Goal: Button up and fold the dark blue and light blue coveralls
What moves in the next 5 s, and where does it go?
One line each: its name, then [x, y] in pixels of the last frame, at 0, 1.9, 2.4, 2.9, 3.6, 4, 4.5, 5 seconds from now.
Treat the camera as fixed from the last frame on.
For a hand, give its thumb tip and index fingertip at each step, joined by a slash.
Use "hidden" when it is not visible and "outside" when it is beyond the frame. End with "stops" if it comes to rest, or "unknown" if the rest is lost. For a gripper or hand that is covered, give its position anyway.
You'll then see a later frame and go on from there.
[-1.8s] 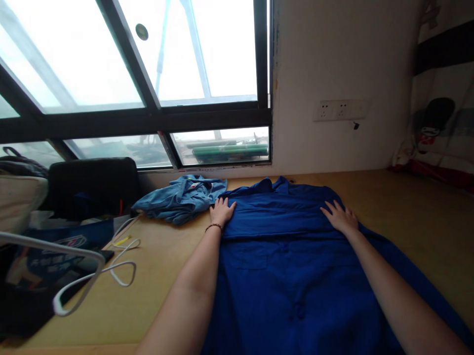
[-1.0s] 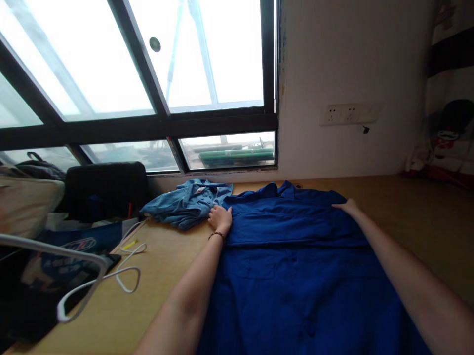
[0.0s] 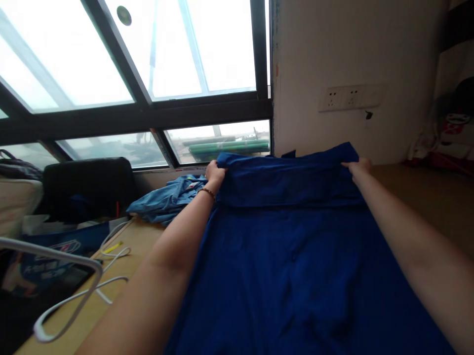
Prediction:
dark blue work shirt with white logo: [296, 251] [305, 329] [307, 310] [300, 270] [298, 281] [303, 289] [303, 285] [304, 285]
right hand: [341, 164]/[349, 162] outside outside/[399, 326] [391, 269]/[373, 264] outside/[416, 309] [307, 323]/[286, 307] [284, 256]/[290, 255] [289, 254]/[294, 256]

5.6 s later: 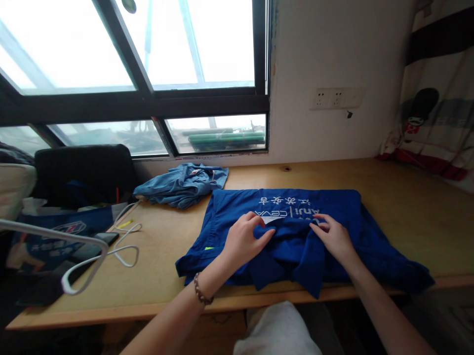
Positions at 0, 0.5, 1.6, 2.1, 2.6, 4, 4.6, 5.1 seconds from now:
dark blue work shirt with white logo: [293, 237] [296, 237] [293, 236] [291, 239] [290, 246] [377, 230] [373, 227] [379, 227]
left hand: [270, 232]/[265, 228] [257, 225]/[254, 230] [256, 267]/[253, 237] [220, 264]/[216, 241] [213, 266]/[204, 246] [305, 225]/[302, 208] [321, 244]/[320, 227] [323, 249]/[328, 230]
right hand: [312, 224]/[312, 219] [315, 225]/[314, 229] [316, 259]/[313, 232] unknown

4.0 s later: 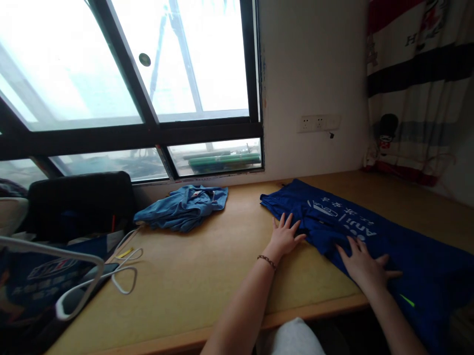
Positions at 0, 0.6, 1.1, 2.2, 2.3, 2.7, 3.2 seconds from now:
dark blue work shirt with white logo: [363, 232] [361, 230] [367, 230] [369, 220] [356, 216] stops
left hand: [307, 237]/[303, 221] [324, 253]/[321, 238] [326, 258]/[328, 240] [355, 300]/[358, 280] [342, 279]/[338, 268] [263, 225]/[261, 227] [195, 225]/[195, 223]

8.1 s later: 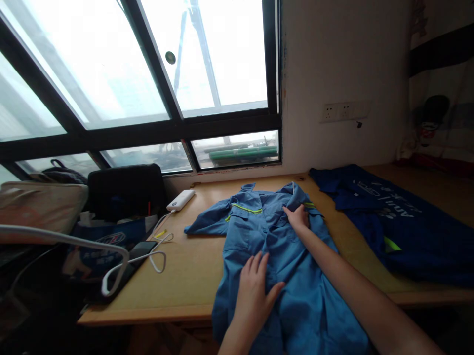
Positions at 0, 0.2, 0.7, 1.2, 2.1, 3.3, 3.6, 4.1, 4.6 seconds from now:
light blue work shirt with neon stripe: [276, 256] [285, 257] [287, 252] [288, 250] [287, 252] [292, 251] stops
left hand: [277, 285]/[269, 258] [293, 287]/[302, 278] [299, 307]/[307, 307] [274, 202]/[272, 203] [274, 211]/[275, 209] [279, 208]/[276, 206] [279, 207]/[277, 206] [281, 207]/[277, 207] [276, 207]/[274, 207]
right hand: [285, 207]/[299, 207] [300, 205]/[314, 205] [278, 214]/[279, 203] [279, 209]/[283, 206] [281, 219]/[281, 212] [290, 200]/[283, 200] [286, 201]/[281, 205] [281, 206]/[280, 206] [279, 210]/[278, 208]

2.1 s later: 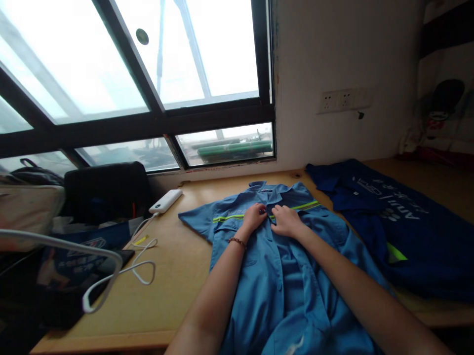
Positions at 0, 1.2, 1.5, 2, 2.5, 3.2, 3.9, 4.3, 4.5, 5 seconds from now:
left hand: [265, 213]/[267, 211] [270, 211]/[267, 208] [270, 211]/[267, 209] [272, 210]/[268, 210] [267, 209]/[265, 210] [266, 208]/[262, 206] stops
right hand: [272, 223]/[273, 216] [283, 203]/[275, 203] [277, 204]/[272, 207] [272, 209]/[271, 209] [270, 213]/[269, 211] [268, 212]/[268, 208] stops

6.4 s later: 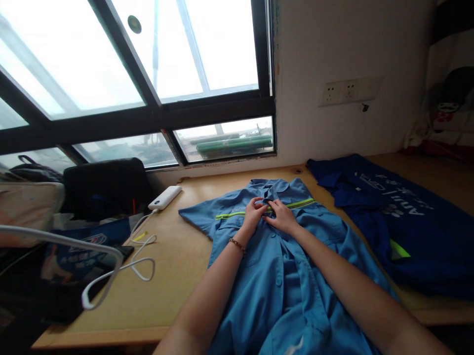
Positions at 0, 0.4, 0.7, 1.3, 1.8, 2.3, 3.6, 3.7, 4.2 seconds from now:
left hand: [269, 207]/[265, 199] [267, 209]/[266, 204] [266, 210]/[266, 206] [265, 207]/[264, 206] [262, 198]/[262, 196] [268, 210]/[269, 204] [269, 211]/[266, 214] [268, 211]/[265, 213] [268, 217]/[263, 217]
right hand: [265, 217]/[267, 203] [266, 213]/[267, 202] [267, 213]/[265, 208] [266, 222]/[267, 219] [269, 223]/[270, 222] [279, 203]/[278, 203] [274, 212]/[271, 213] [272, 213]/[271, 215] [271, 216]/[265, 216]

